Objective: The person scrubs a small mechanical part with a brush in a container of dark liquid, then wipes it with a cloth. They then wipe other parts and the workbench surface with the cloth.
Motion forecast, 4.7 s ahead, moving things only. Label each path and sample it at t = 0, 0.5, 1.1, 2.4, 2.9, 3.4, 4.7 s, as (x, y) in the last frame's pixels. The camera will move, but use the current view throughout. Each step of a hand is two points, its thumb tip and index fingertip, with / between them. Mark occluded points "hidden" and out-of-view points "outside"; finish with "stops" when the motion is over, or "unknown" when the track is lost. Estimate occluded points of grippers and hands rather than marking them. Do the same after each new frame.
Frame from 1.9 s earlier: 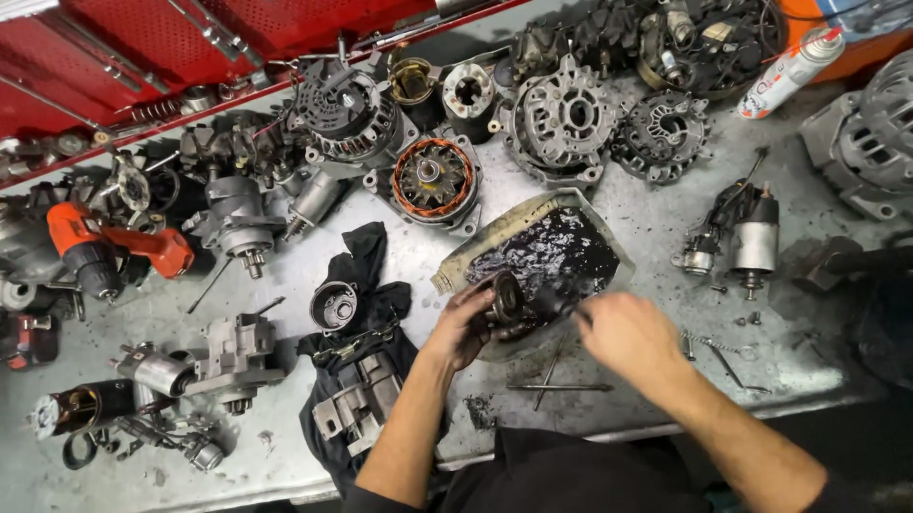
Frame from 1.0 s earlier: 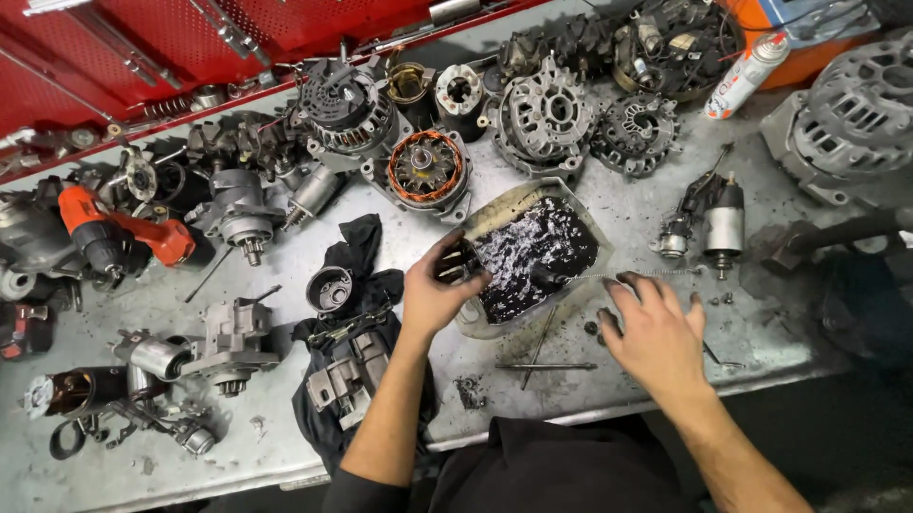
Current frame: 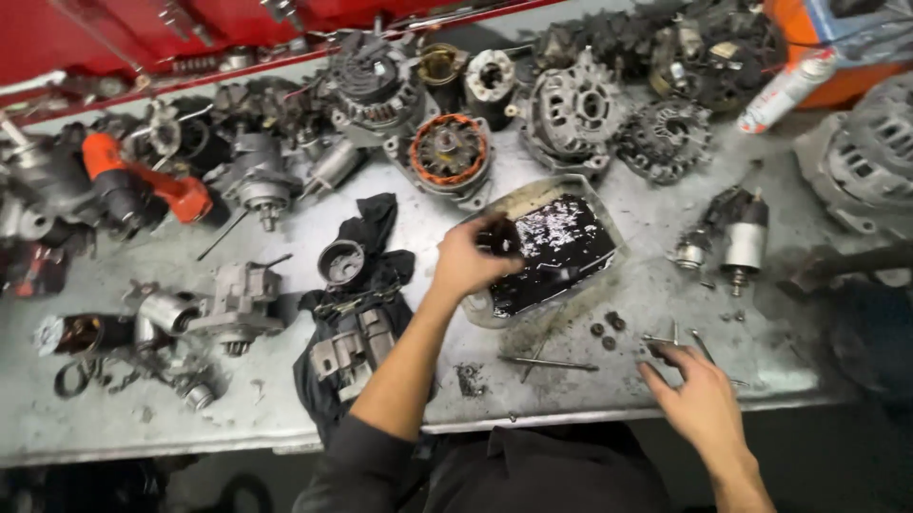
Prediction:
round metal gear carrier: (498, 239) (481, 242) (468, 251) (403, 218) (360, 229) (347, 227) (478, 256)
grey starter motor housing with pinion gear: (355, 353) (355, 353) (355, 353) (355, 353) (364, 358) (372, 378) (684, 373)
left hand: (519, 256)/(506, 213) (499, 252)/(486, 218) (492, 257)/(466, 225) (430, 244)/(407, 185) (383, 258)/(376, 196) (373, 262)/(367, 197) (505, 283)/(495, 234)
right hand: (643, 367)/(658, 346) (609, 371)/(618, 349) (578, 389)/(577, 363) (406, 419)/(390, 370) (360, 365)/(350, 321) (361, 423)/(354, 383) (699, 370)/(763, 359)

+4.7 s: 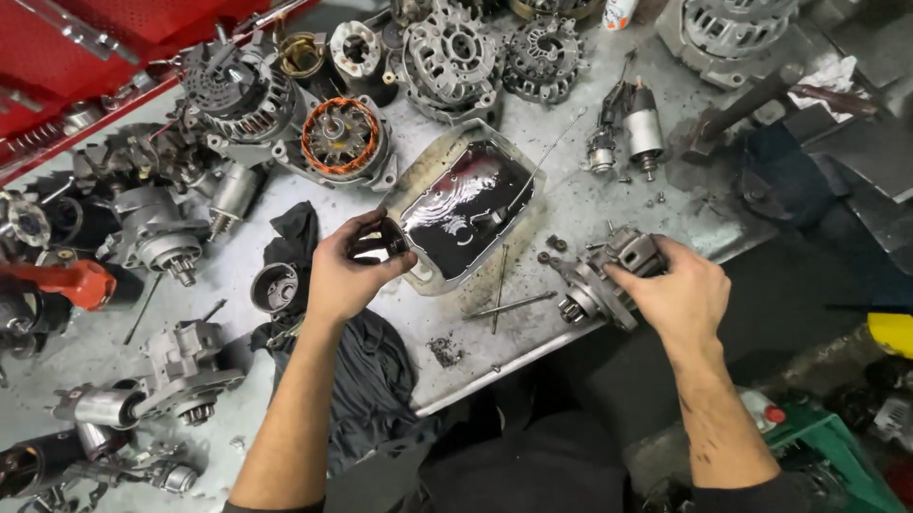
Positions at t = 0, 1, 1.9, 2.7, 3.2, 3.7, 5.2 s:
round metal gear carrier: (377, 244) (351, 266) (201, 322) (213, 384) (240, 397) (244, 399) hidden
dark grey wiping cloth: (365, 388) (365, 388) (383, 366) (436, 359) (465, 367) (512, 364) hidden
left hand: (412, 259)/(385, 217) (380, 281)/(356, 239) (241, 330)/(198, 291) (244, 383)/(212, 352) (265, 400)/(242, 367) (269, 399)/(249, 366) (398, 460)/(389, 447)
right hand: (612, 266)/(657, 235) (646, 300)/(704, 267) (281, 395)/(290, 349) (347, 362)/(354, 367) (369, 368)/(343, 375) (426, 353)/(417, 372) unknown

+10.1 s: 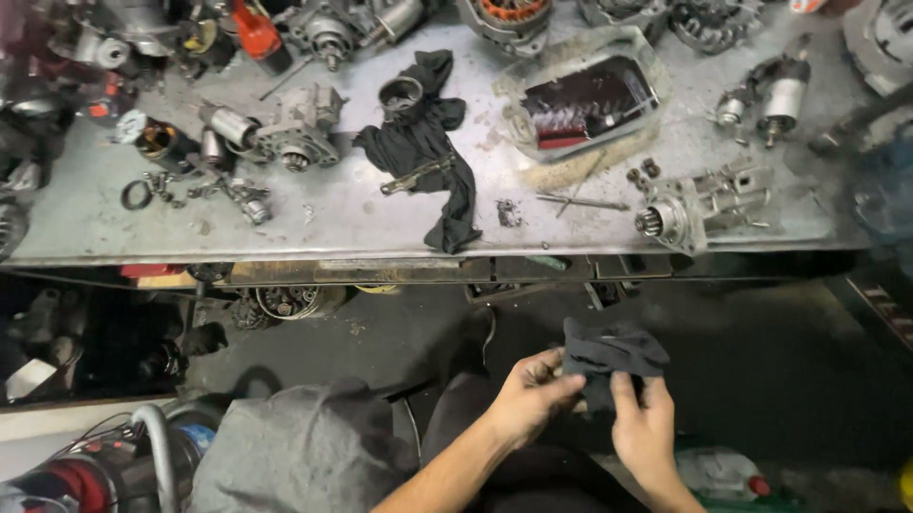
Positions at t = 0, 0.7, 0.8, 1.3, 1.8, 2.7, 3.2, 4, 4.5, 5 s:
round metal gear carrier: hidden hidden hidden hidden hidden hidden hidden (398, 272) (482, 266) (418, 270)
dark grey wiping cloth: (611, 356) (470, 291) (463, 276) (425, 229) (377, 227) (339, 235) (371, 251) (372, 270) (449, 270) (427, 277)
left hand: (579, 377)/(589, 356) (441, 273)/(484, 281) (430, 259)/(471, 264) (400, 232)/(425, 235) (381, 205)/(390, 205) (376, 208)/(414, 200) (404, 256)/(445, 247) (406, 280)/(441, 265) (384, 244)/(399, 253) (400, 286)/(427, 233)
right hand: (615, 373)/(616, 354) (441, 340)/(453, 320) (430, 330)/(449, 309) (384, 287)/(397, 263) (386, 256)/(399, 218) (396, 251)/(405, 241) (407, 217)/(419, 203) (410, 271)/(420, 262) (505, 280)/(508, 276) (432, 306)/(448, 276)

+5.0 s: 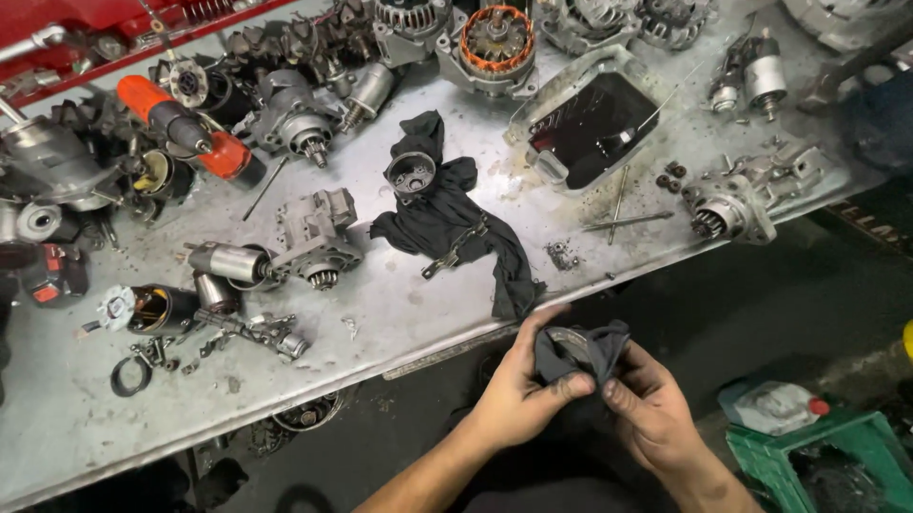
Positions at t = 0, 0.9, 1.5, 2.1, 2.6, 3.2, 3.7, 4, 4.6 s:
round metal gear carrier: (573, 352) (635, 337) (583, 366) (547, 374) (510, 337) (510, 312) (527, 339) (493, 344) (499, 348)
dark grey wiping cloth: (588, 356) (581, 329) (615, 377) (588, 347) (570, 344) (541, 344) (556, 395) (547, 369) (529, 347)
left hand: (587, 383)/(566, 309) (524, 376)/(539, 332) (594, 427)/(583, 319) (556, 433)/(543, 337) (479, 329)/(533, 298) (513, 329)/(512, 288) (534, 358)/(504, 288) (455, 309)/(512, 307) (471, 322)/(516, 305)
right hand: (607, 386)/(592, 343) (682, 364)/(672, 320) (645, 371)/(599, 342) (594, 362)/(572, 350) (559, 385)/(563, 372) (539, 386)/(532, 361) (555, 352)/(544, 334) (545, 382)/(540, 349) (534, 386)/(523, 316)

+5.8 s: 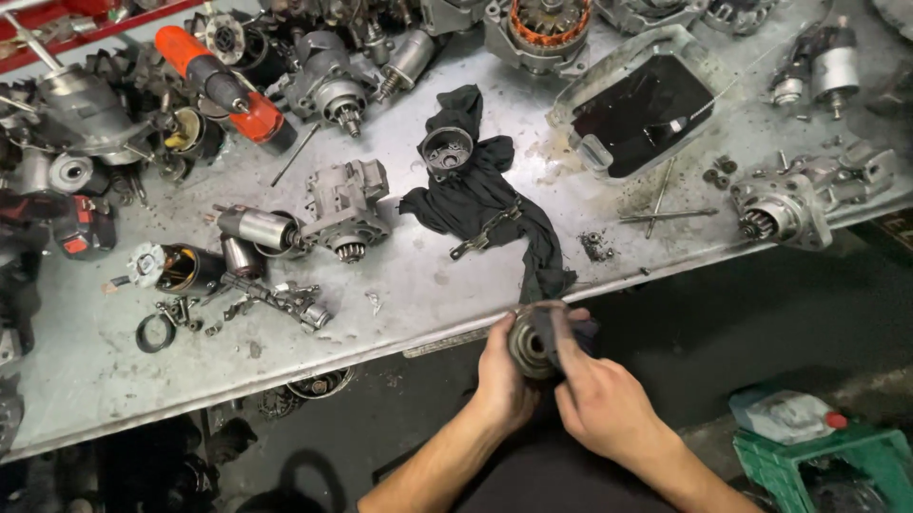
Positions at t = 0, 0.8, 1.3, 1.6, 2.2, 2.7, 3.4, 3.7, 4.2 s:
round metal gear carrier: (535, 343) (443, 296) (438, 291) (435, 287) stops
dark grey wiping cloth: (573, 339) (601, 383) (646, 379) (669, 376) (627, 339) (676, 330) (807, 350) (837, 373) (805, 394)
metal fork lever: (486, 232) (486, 232) (486, 232) (496, 223) (606, 319) (675, 341) outside (907, 360) (890, 356)
left hand: (508, 310)/(560, 306) (456, 293)/(445, 274) (470, 273)/(458, 251) (462, 246)/(460, 239) (549, 328)/(546, 321) (631, 393)/(611, 358) (674, 295)/(664, 266) (806, 401)/(786, 367) (777, 439)/(772, 420)
right hand: (562, 393)/(561, 317) (686, 384)/(639, 350) (706, 393)/(678, 364) (701, 418)/(696, 393) (628, 335)/(631, 306) (700, 341)/(698, 336) (837, 385)/(846, 364) (844, 385)/(845, 358) (840, 379)/(824, 363)

